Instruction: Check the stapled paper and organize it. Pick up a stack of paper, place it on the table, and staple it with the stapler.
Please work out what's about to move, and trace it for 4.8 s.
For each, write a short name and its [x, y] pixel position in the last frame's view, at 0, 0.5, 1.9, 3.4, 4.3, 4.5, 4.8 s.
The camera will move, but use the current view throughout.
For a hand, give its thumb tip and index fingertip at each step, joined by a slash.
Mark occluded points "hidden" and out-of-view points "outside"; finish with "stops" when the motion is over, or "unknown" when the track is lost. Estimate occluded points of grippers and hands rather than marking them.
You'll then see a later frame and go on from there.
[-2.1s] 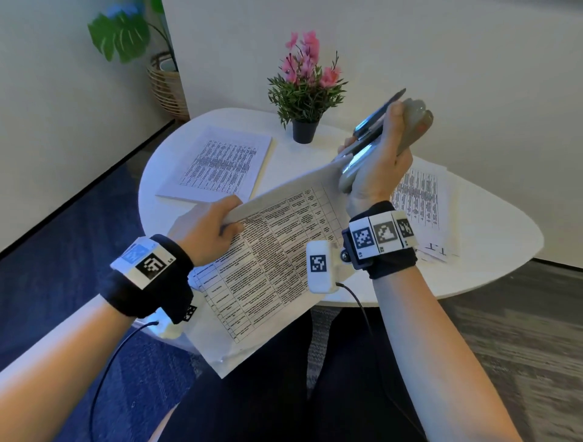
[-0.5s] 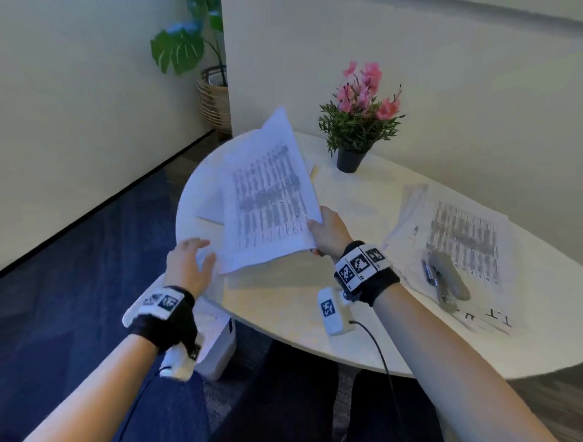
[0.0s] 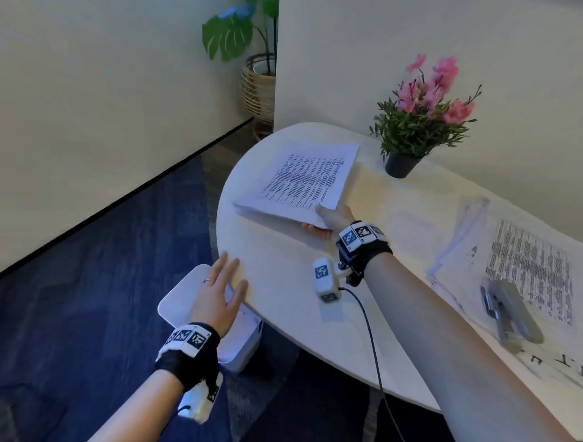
grey stapler: [512, 313] [512, 313] [507, 305] outside stops
set of printed sheets: [528, 271] [528, 271] [528, 271] [508, 267] [494, 271] [461, 289] [443, 291]
left hand: [244, 281]/[239, 259] [243, 281]/[239, 259] [262, 299]/[266, 289] [468, 284]/[444, 254] [471, 261]/[467, 264] [438, 309]/[422, 304] [431, 319]/[411, 287]
right hand: [313, 205]/[313, 218] [311, 227]/[327, 217] [497, 313]/[520, 317] [537, 340]/[548, 345] [542, 336]/[539, 327] [516, 337]/[522, 322] [488, 355]/[485, 335]

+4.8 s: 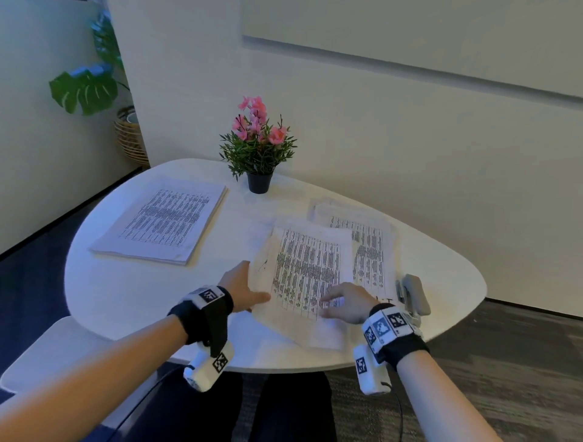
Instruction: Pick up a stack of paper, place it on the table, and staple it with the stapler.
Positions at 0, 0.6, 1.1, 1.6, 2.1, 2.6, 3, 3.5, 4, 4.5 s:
grey stapler: [414, 297] [406, 286] [355, 258] [275, 296] [248, 299] [251, 290] [247, 276] [244, 277] [242, 266] [240, 263]
set of printed sheets: [305, 276] [297, 335] [299, 347] [277, 393] [267, 402] [261, 384] [244, 362] [241, 358] [245, 354] [246, 352]
left hand: [270, 295]/[256, 274] [229, 341]/[222, 323] [273, 314]/[275, 287] [244, 340]/[245, 308] [243, 342]/[244, 312] [239, 333]/[238, 302] [230, 311]/[235, 280] [226, 315]/[234, 281] stops
right hand: [319, 311]/[323, 298] [407, 286]/[415, 286] [348, 258]/[360, 249] [267, 296]/[280, 287] [249, 304]/[259, 290] [253, 297]/[261, 284] [251, 280]/[262, 269] [251, 279]/[260, 273] [248, 271]/[256, 258] [243, 267]/[256, 255]

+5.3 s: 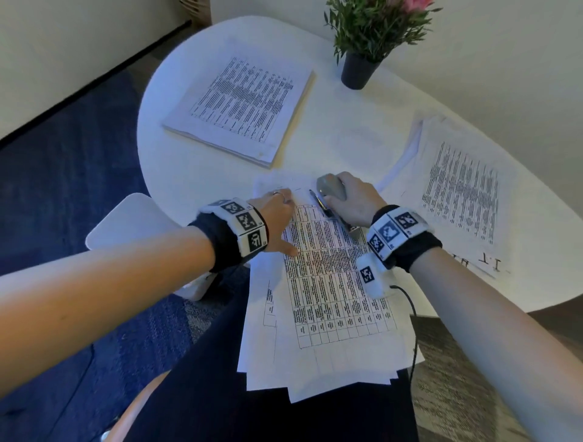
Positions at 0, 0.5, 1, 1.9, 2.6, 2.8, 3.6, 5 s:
grey stapler: [333, 194] [311, 186] [306, 180] [295, 185] [289, 176] [289, 175] [295, 171] [301, 211]
left hand: [302, 252]/[284, 209] [299, 251]/[284, 216] [299, 250]/[284, 214] [290, 240]/[267, 210] [289, 240]/[267, 207] [287, 240]/[266, 207] [291, 240]/[271, 205] [274, 212]/[275, 213]
right hand: [325, 196]/[333, 185] [313, 194]/[325, 180] [310, 190]/[326, 177] [295, 192]/[308, 180] [294, 186]/[300, 169] [289, 183]/[305, 173] [298, 177]/[311, 170] [306, 227]/[306, 204]

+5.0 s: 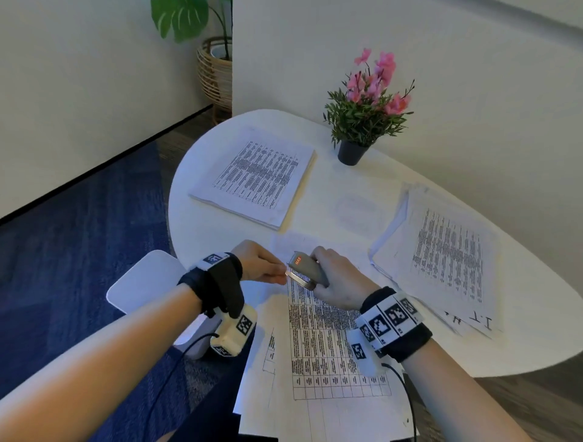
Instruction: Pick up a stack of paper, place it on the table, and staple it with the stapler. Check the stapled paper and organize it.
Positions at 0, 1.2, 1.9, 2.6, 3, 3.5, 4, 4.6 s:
grey stapler: [306, 270] [393, 256] [393, 256] [393, 256] [393, 256] [393, 256] [393, 256] hidden
set of printed sheets: [326, 339] [326, 328] [316, 276] [344, 233] [343, 237] [326, 231] [373, 188] [343, 198]
left hand: [283, 270]/[284, 271] [248, 301]/[244, 317] [302, 256]/[299, 229] [275, 211]/[260, 181] [269, 183]/[273, 149] [319, 195]/[309, 167] [332, 171]/[309, 137] [312, 186]/[305, 169]
right hand: [311, 284]/[310, 263] [351, 308]/[385, 296] [379, 239]/[388, 206] [392, 255]/[410, 242] [431, 228]/[461, 206] [370, 203]/[365, 205] [421, 197]/[438, 183] [382, 214]/[387, 202]

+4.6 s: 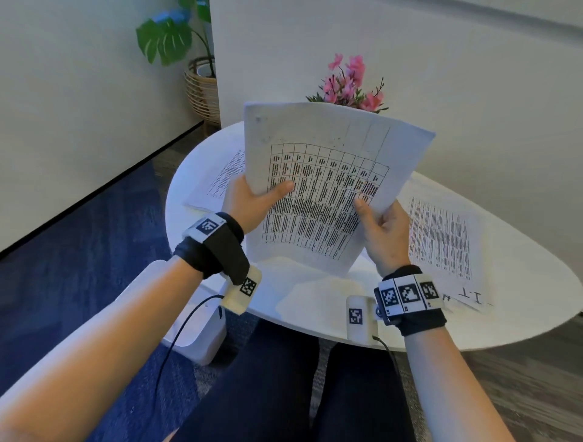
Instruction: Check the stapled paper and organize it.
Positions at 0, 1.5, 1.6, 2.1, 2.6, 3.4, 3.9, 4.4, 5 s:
grey stapler: hidden [391, 127] [371, 132] [358, 134] [351, 136] [346, 228] [350, 231] [354, 233] [354, 233]
set of printed sheets: [321, 190] [297, 261] [297, 263] [297, 268] [298, 278] [253, 181] [240, 176] stops
left hand: [290, 180]/[283, 166] [290, 231]/[268, 226] [292, 232]/[270, 228] [293, 234]/[272, 232] [297, 241]/[275, 240] [221, 167]/[218, 162] [184, 194]/[184, 193] [198, 254]/[197, 244] [195, 255]/[197, 242]
right hand: [357, 200]/[362, 189] [366, 114]/[367, 127] [350, 117]/[348, 130] [339, 121]/[334, 134] [336, 120]/[332, 147] [342, 217]/[355, 229] [285, 177]/[292, 183] [266, 199]/[275, 200] [271, 194]/[281, 192]

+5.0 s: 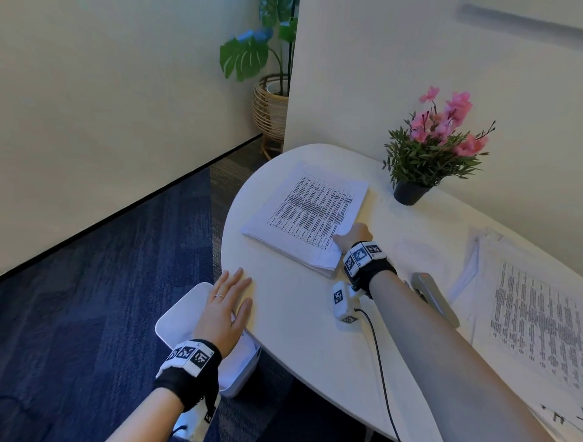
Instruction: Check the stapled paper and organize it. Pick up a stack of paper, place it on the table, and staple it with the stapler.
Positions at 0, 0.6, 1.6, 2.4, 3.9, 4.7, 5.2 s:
grey stapler: [435, 299] [435, 299] [435, 299] [435, 299] hidden [464, 275] [409, 321]
printed sheets marked I.T: [534, 324] [534, 324] [526, 317] [569, 278] [367, 328] [394, 405] [397, 428]
left hand: [249, 299]/[250, 279] [249, 302]/[250, 280] [245, 318]/[243, 295] [417, 244]/[383, 217] [329, 306]/[329, 278] [345, 365]/[336, 294] [396, 394]/[385, 321]
right hand: [335, 235]/[349, 236] [375, 234]/[385, 231] outside outside [453, 300]/[465, 324] [459, 286]/[474, 285] [411, 326]/[425, 319]

